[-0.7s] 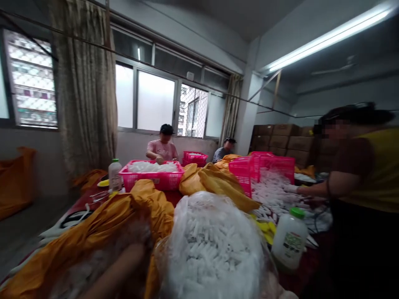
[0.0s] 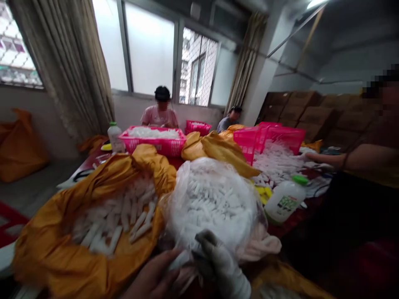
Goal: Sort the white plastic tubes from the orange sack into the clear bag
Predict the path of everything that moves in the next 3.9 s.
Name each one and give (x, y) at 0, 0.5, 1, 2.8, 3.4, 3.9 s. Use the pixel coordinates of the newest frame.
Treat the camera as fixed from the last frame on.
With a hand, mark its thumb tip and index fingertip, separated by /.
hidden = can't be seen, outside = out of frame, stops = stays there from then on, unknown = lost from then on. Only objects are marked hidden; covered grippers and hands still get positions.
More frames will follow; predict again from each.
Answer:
white plastic tube: hidden hidden hidden hidden (155, 251) (170, 260)
left hand: (175, 278)/(179, 257) (180, 273)/(187, 255) (179, 271)/(183, 255) (142, 233)/(144, 232) (158, 260)/(156, 233) (172, 274)/(179, 252)
right hand: (197, 233)/(193, 237) (182, 246)/(183, 236) (188, 240)/(190, 237) unknown

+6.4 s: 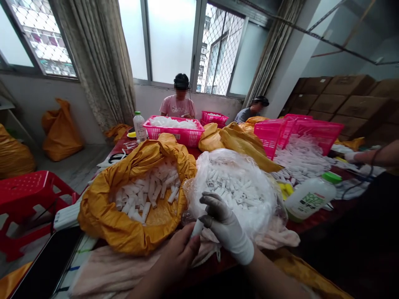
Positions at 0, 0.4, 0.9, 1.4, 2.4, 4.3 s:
white plastic tube: (197, 229) (199, 249) hidden hidden hidden hidden
white plastic tube: hidden hidden hidden (171, 218) (198, 234) hidden
left hand: (200, 236)/(205, 230) (203, 232)/(210, 245) (178, 196)/(179, 191) (174, 221)/(171, 208) unknown
right hand: (201, 220)/(197, 210) (200, 229)/(198, 223) (294, 255)/(290, 250) (219, 182)/(220, 182) (206, 218)/(207, 219) (208, 180)/(210, 180)

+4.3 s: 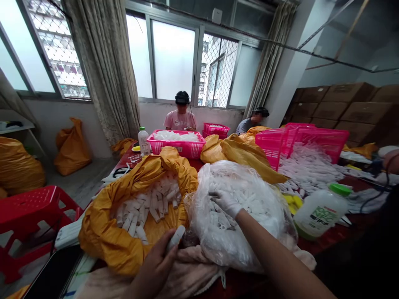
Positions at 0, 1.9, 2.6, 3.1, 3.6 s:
white plastic tube: (176, 238) (211, 265) hidden hidden hidden
white plastic tube: hidden hidden (169, 212) (191, 244) (202, 246)
left hand: (177, 242)/(177, 229) (211, 259)/(218, 266) (169, 220)/(170, 213) (194, 250)/(195, 238) (199, 258)/(205, 249)
right hand: (209, 193)/(211, 193) (222, 251)/(220, 246) (227, 209)/(223, 206) (215, 205)/(214, 204) (207, 223)/(211, 224)

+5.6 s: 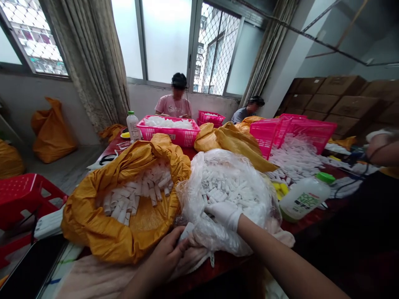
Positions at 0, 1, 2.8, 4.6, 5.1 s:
white plastic tube: hidden hidden hidden (193, 248) (186, 244)
left hand: (190, 238)/(194, 233) (192, 241)/(197, 241) (166, 202)/(165, 203) (200, 254)/(202, 241) (193, 250)/(193, 233)
right hand: (206, 210)/(207, 211) (197, 227)/(195, 220) (206, 207)/(208, 205) (277, 248)/(271, 239) (210, 200)/(208, 193)

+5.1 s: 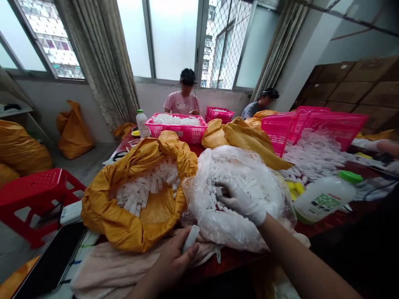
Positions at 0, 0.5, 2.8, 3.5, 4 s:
white plastic tube: (191, 238) (202, 244) hidden hidden hidden
white plastic tube: hidden hidden (174, 194) (196, 222) (202, 230)
left hand: (198, 244)/(198, 228) (203, 253)/(211, 255) (168, 208)/(170, 201) (188, 236)/(191, 225) (200, 245)/(202, 242)
right hand: (216, 196)/(214, 189) (208, 219)/(209, 209) (211, 189)/(212, 187) (215, 207)/(212, 207) (216, 210)/(218, 205)

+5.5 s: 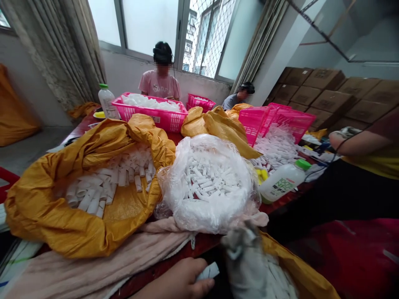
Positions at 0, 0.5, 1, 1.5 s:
white plastic tube: (208, 272) (203, 250) (199, 229) (198, 233)
left hand: (212, 279)/(205, 288) (207, 234)/(210, 230) (201, 236)/(206, 224) (205, 239)/(207, 236)
right hand: (255, 232)/(252, 223) (246, 205)/(242, 201) (222, 188)/(221, 182) (204, 226)/(202, 220)

